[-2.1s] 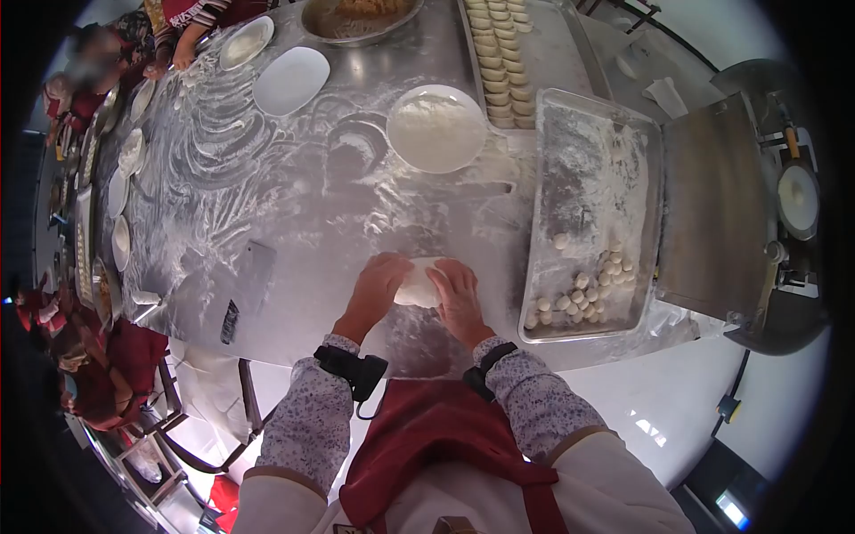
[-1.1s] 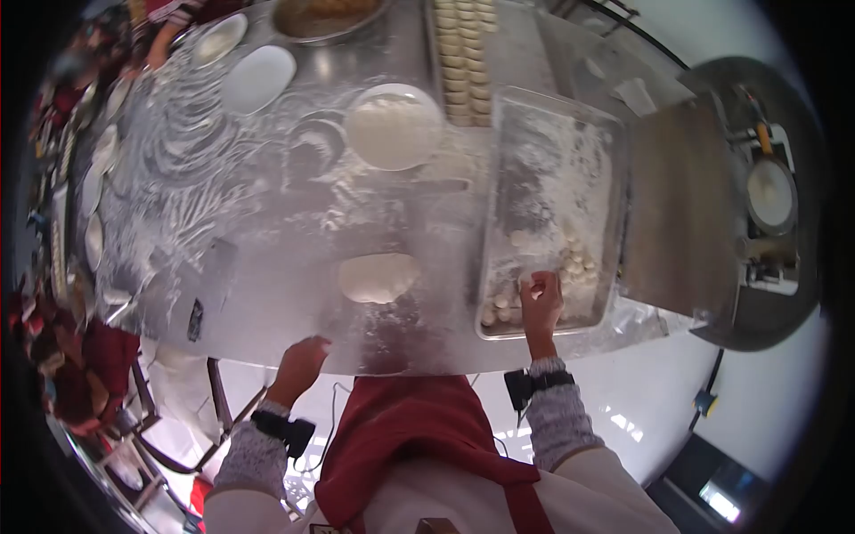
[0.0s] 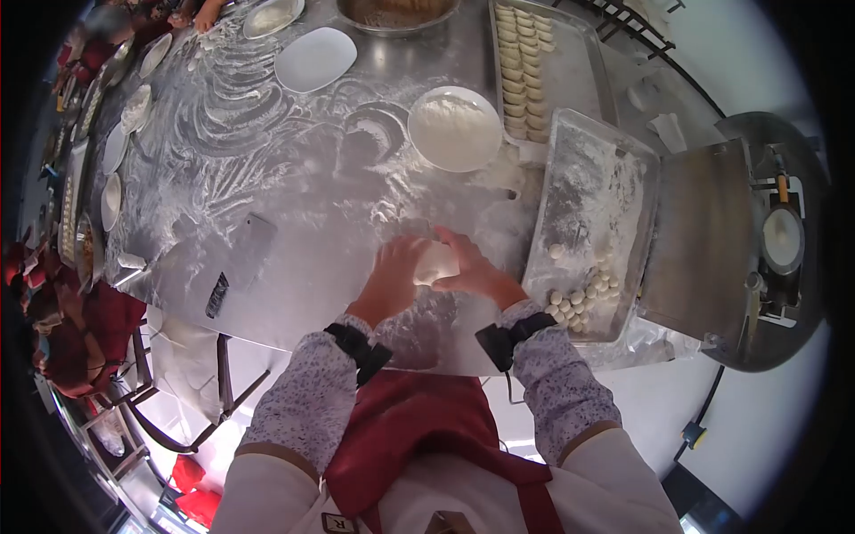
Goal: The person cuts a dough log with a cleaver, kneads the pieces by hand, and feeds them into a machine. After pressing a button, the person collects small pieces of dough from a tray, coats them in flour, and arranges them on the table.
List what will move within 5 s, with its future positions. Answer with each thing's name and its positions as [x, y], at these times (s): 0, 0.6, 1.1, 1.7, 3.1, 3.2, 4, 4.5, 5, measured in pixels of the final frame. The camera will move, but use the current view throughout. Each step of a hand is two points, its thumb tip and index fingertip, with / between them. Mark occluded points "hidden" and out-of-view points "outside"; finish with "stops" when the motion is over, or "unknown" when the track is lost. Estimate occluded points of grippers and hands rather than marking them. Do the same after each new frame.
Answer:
large lump of white dough: [432, 263] [426, 277] [426, 301] [536, 404] hidden hidden hidden hidden hidden
left hand: [408, 275]/[424, 239] [410, 288]/[419, 255] [415, 317]/[421, 281] [531, 436]/[532, 396] [468, 143]/[459, 122] [473, 136]/[466, 109] [617, 198]/[627, 193] [589, 261]/[583, 262] [630, 294]/[646, 285]
right hand: [435, 284]/[436, 231] [433, 296]/[426, 253] [431, 316]/[432, 285] [554, 432]/[560, 395] [767, 404]/[772, 403] [720, 424]/[726, 421] [616, 441]/[625, 432] [606, 427]/[609, 418] [605, 447]/[608, 437]

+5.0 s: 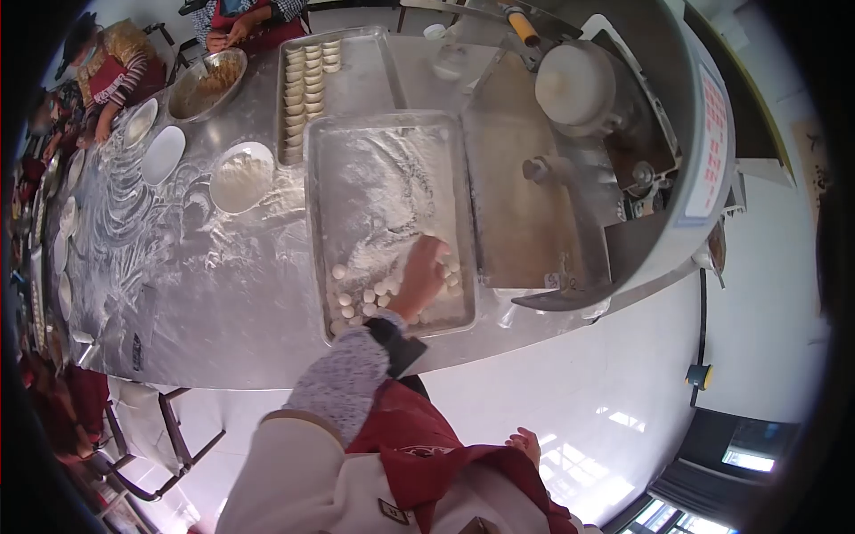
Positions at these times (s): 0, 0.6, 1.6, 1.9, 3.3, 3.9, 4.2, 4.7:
left hand: [432, 265]/[446, 249] [419, 314]/[429, 290] [438, 292]/[450, 278] [396, 259]/[379, 227] [427, 321]/[438, 294] [452, 275]/[446, 246] [367, 309]/[376, 283] [364, 313]/[352, 303]
right hand: [514, 442]/[519, 429] [531, 448]/[531, 439] [544, 430]/[544, 420] [535, 443]/[536, 434] [541, 413]/[540, 403] [517, 399]/[515, 391] [486, 371]/[485, 360] [438, 307]/[461, 287]

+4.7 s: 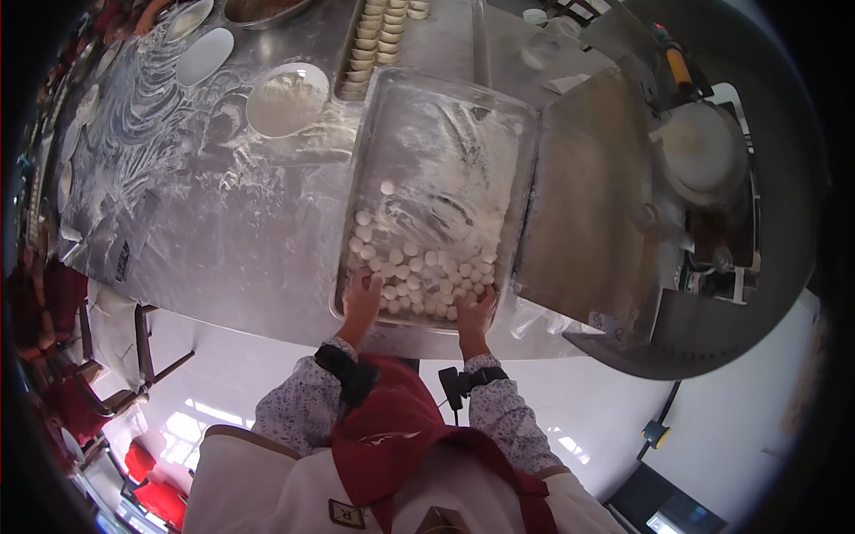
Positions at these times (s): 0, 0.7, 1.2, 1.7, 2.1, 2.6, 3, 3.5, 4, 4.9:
handful of small dough pieces: hidden hidden hidden [434, 268] [455, 254] [225, 201] [126, 162] [143, 154] stops
left hand: [381, 283]/[369, 267] [418, 214]/[411, 185] [365, 286]/[359, 268] [426, 282]/[432, 248] [455, 234]/[462, 236] [212, 216]/[216, 185] [111, 171]/[116, 165] [113, 197]/[103, 191] [117, 169]/[108, 164] [101, 189]/[101, 182]
right hand: [457, 298]/[486, 284] [463, 225]/[490, 209] [469, 290]/[493, 269] [443, 259]/[456, 252] [466, 235]/[477, 230] [220, 184]/[231, 179] [139, 154]/[152, 141] [206, 153]/[208, 128] [190, 138]/[195, 117] [200, 145]/[202, 124]

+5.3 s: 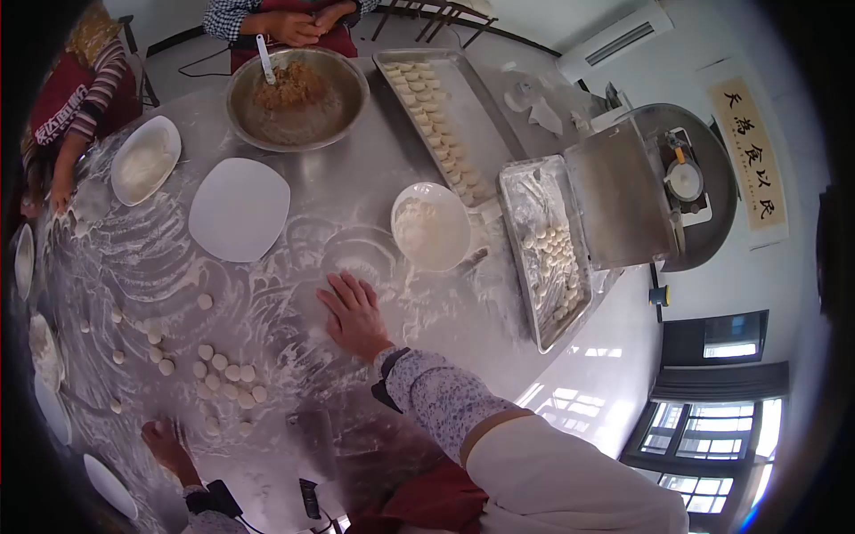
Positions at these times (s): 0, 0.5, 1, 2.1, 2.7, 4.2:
left hand: [158, 422]/[150, 420] [173, 421]/[166, 416] [125, 408]/[95, 403] [138, 421]/[122, 411] [112, 380]/[88, 369] [110, 376]/[105, 363]

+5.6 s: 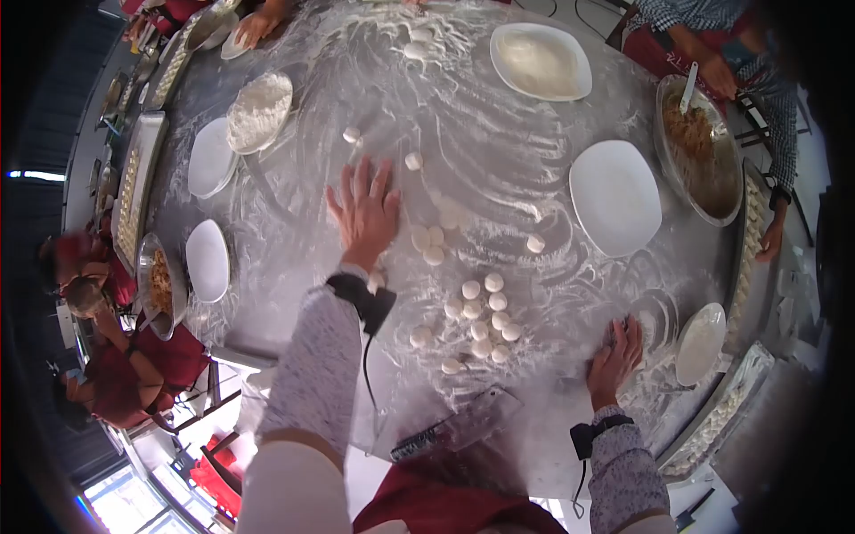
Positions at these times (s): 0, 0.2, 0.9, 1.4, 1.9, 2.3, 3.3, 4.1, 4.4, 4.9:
left hand: [389, 196]/[375, 162] [389, 208]/[397, 183] [413, 170]/[417, 147] [413, 149]/[399, 114] [410, 135]/[413, 112] [352, 178]/[347, 158] [385, 188]/[384, 181] [431, 186]/[428, 158] [469, 219]/[472, 204] [509, 180]/[508, 147]

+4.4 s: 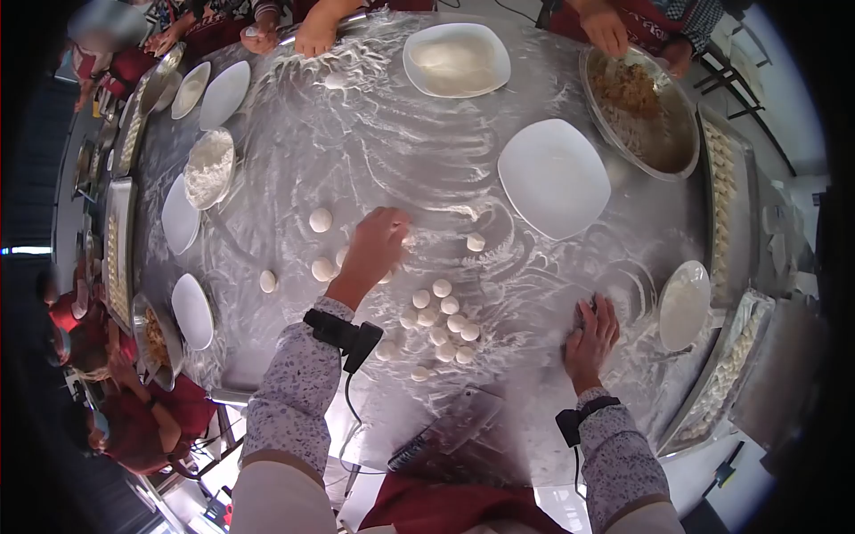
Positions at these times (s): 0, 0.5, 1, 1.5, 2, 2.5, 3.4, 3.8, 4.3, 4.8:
left hand: [403, 232]/[404, 218] [437, 187]/[430, 155] [459, 255]/[458, 231] [486, 215]/[488, 178] [369, 292]/[360, 265] [373, 346]/[368, 314] [699, 318]/[707, 288] [748, 328]/[755, 311] [751, 385]/[760, 371] [703, 407]/[708, 396]

